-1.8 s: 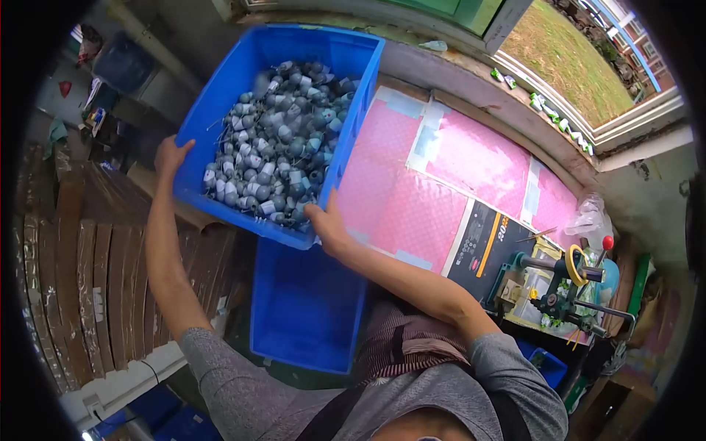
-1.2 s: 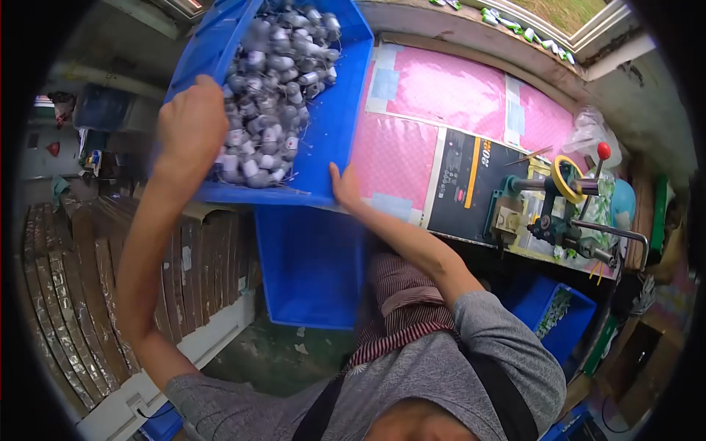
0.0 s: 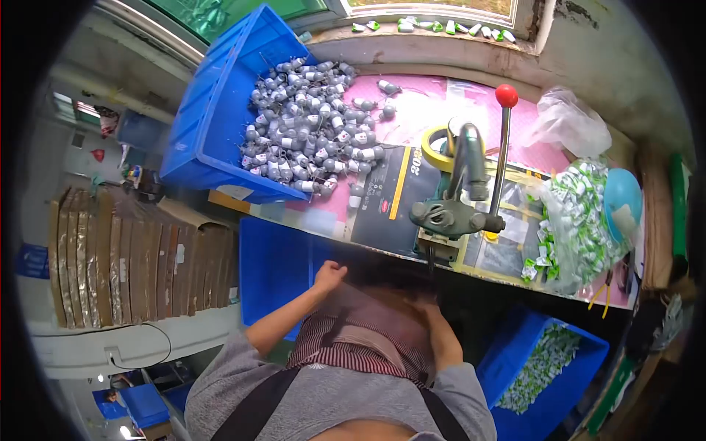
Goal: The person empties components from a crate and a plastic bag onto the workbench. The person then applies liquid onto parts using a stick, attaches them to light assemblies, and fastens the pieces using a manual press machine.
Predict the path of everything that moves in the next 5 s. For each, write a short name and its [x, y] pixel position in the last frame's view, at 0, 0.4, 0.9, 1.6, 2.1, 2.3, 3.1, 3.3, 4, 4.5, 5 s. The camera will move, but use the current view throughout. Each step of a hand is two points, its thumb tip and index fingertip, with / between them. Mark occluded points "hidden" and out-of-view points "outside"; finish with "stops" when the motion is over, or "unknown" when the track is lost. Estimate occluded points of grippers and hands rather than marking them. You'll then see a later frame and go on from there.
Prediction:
blue crate of gray components: [237, 110] [232, 113] [231, 121] [232, 133] [230, 135] [230, 120] [250, 119] stops
green-white plastic part: hidden hidden hidden hidden hidden hidden hidden hidden hidden [540, 249] [468, 246]
left hand: [343, 267]/[335, 266] [286, 178]/[251, 191] [291, 183]/[254, 189] [288, 196]/[250, 198] [287, 196]/[248, 198] [294, 195]/[253, 199] [382, 230]/[383, 224] [382, 228]/[382, 223] [421, 144]/[422, 137] [382, 196]/[384, 178] [400, 227]/[400, 218]
right hand: [405, 299]/[415, 282] [401, 303]/[407, 296] [203, 91]/[214, 108] [213, 94]/[214, 103] [197, 112]/[203, 125] [235, 223]/[251, 219] [477, 244]/[488, 250] [476, 242]/[486, 241] [529, 250]/[528, 244] [537, 255]/[545, 251] [463, 259]/[472, 244]

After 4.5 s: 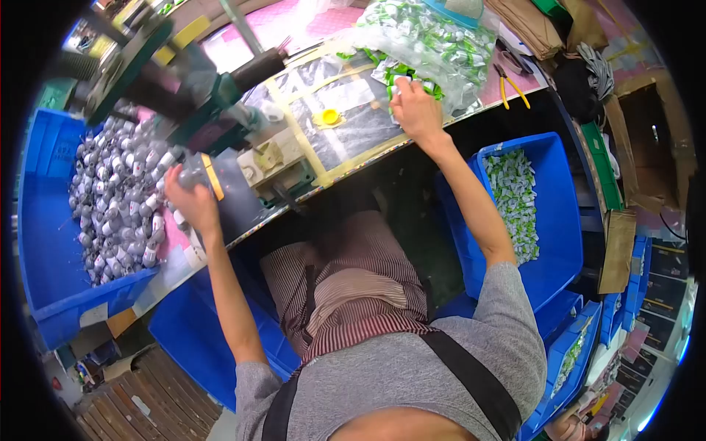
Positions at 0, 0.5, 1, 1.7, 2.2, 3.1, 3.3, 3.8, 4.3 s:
light blue plastic bowl: [455, 9] [455, 9] [455, 9] [455, 9] [455, 9] outside outside outside hidden
green-white plastic part: [397, 88] [305, 144] [260, 168] [265, 155] stops
left hand: [190, 184]/[176, 166] [217, 194]/[208, 185] [235, 188]/[238, 180] [368, 332]/[392, 338] unknown
right hand: [398, 93]/[403, 84] [307, 159]/[302, 135] [275, 175]/[265, 163] [353, 136]/[354, 138] [426, 136]/[426, 139] outside [470, 6]/[486, 3] outside outside

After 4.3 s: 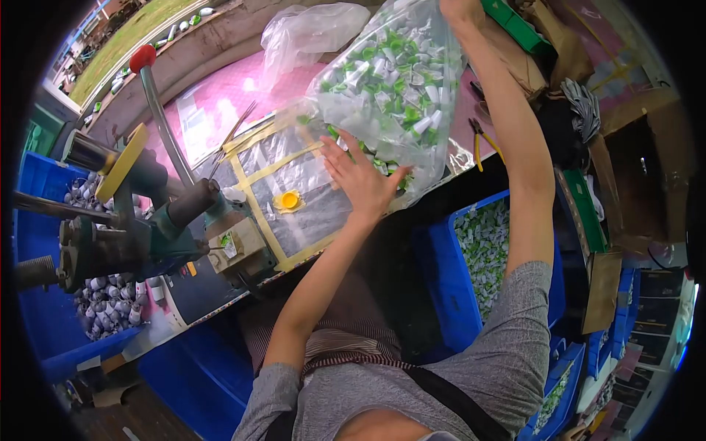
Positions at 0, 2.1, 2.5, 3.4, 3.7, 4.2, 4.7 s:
clear bag of green-white parts: [392, 94] [387, 82] [388, 89] [394, 99] [391, 120] stops
thin wooden stick: hidden hidden hidden hidden hidden [319, 255] [281, 274]
left hand: [407, 166]/[338, 132] [351, 126]/[302, 120] unknown
right hand: outside outside outside [396, 168]/[416, 159] [390, 180]/[396, 187] [312, 242]/[297, 215] [283, 255]/[265, 279]

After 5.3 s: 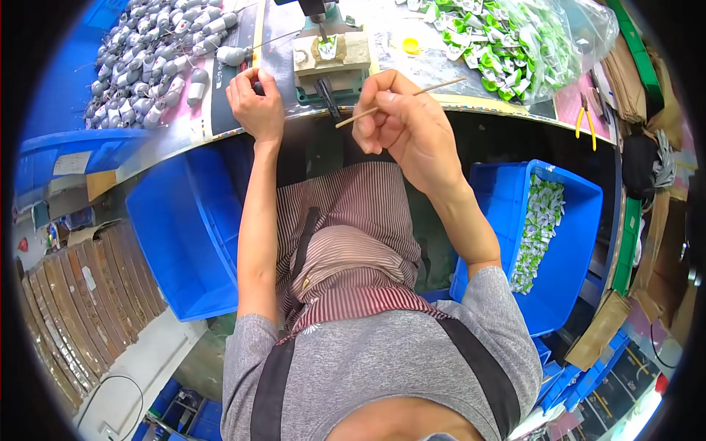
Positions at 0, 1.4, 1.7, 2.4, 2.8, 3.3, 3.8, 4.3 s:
thin wooden stick: [400, 103] [319, 119] [320, 137] [458, 43] [458, 40] [457, 35] [443, 51] [446, 48]
gray light assembly with wire: [233, 55] [233, 55] [225, 56] [245, 97] [270, 104] [270, 114] stops
small white glue bottle: [352, 15] [352, 15] [352, 15] [352, 15] [352, 15] [439, 27] [433, 41] [434, 41]
left hand: [264, 71]/[259, 75] [281, 114]/[294, 131] [248, 47]/[237, 44] [242, 67]/[257, 54] [267, 66]/[278, 62] [274, 67]/[276, 66] [273, 69]/[281, 69] [272, 70]/[281, 69]
right hand: [384, 91]/[364, 100] [318, 100]/[307, 139] [329, 102]/[314, 142] [464, 27]/[436, 38] [366, 17]/[377, 6] [438, 34]/[441, 27] [447, 48]/[440, 42] [447, 47]/[443, 41]

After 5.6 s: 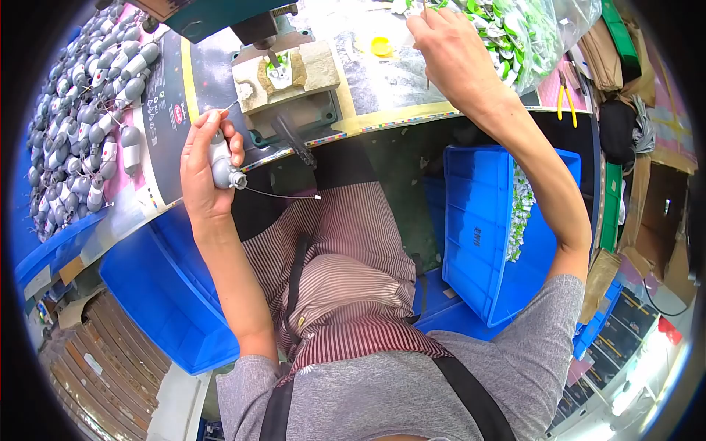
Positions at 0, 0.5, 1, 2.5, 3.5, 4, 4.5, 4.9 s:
thin wooden stick: [426, 44] [425, 43] [427, 42] [444, 68] [428, 44] [419, 31] [429, 23] [335, 32]
gray light assembly with wire: hidden [222, 163] [223, 163] [223, 163] [223, 167] [227, 171] [229, 158] [229, 145]
small white glue bottle: [410, 41] [409, 40] [410, 40] [421, 56] hidden hidden hidden hidden
right hand: [431, 43]/[425, 37] [432, 43]/[423, 34] [433, 43]/[423, 35] [421, 68]/[427, 54] outside [398, 15]/[399, 34] [417, 5]/[408, 22] [311, 22]/[307, 48]

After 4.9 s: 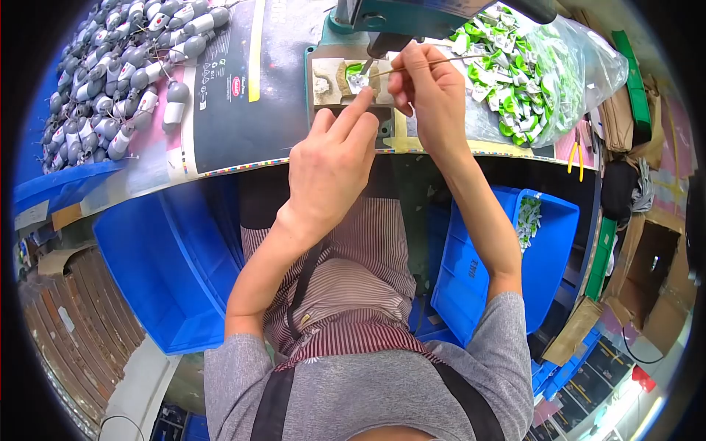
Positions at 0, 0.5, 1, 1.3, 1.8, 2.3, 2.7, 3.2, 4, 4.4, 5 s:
thin wooden stick: [425, 63] [390, 61] hidden hidden hidden [629, 154] [554, 148] [508, 114] [460, 88] [413, 104] [484, 72]
green-white plastic part: [357, 77] [357, 77] [357, 77] [357, 77] [357, 77] [357, 77] [357, 77] [358, 74] [282, 53] stops
green-white plastic part: hidden hidden hidden hidden hidden hidden hidden hidden [440, 58] [356, 81] [359, 79]
gray light assembly with wire: [298, 131] [305, 117] [312, 102] [317, 91] [323, 91] [326, 94] [329, 92] [326, 91] [259, 98] [259, 98] hidden
gray light assembly with wire: [175, 106] [175, 106] [175, 106] [175, 106] [175, 106] [175, 106] [175, 106] [175, 106] [161, 98] [189, 126] [296, 142]
press lever with red knob: hidden hidden hidden outside [666, 173] [622, 197] [520, 162] hidden hidden hidden hidden
left hand: [367, 132]/[366, 128] [363, 140]/[362, 134] [337, 87]/[332, 86] [341, 77]/[332, 77] [344, 78]/[336, 75] [347, 78]/[335, 74] [347, 79]/[337, 74] [353, 84]/[344, 77] [176, 106]/[162, 97] [158, 119]/[170, 81] [315, 88]/[314, 86]
right hand: [408, 47]/[396, 67] [370, 54]/[372, 63] outside unknown

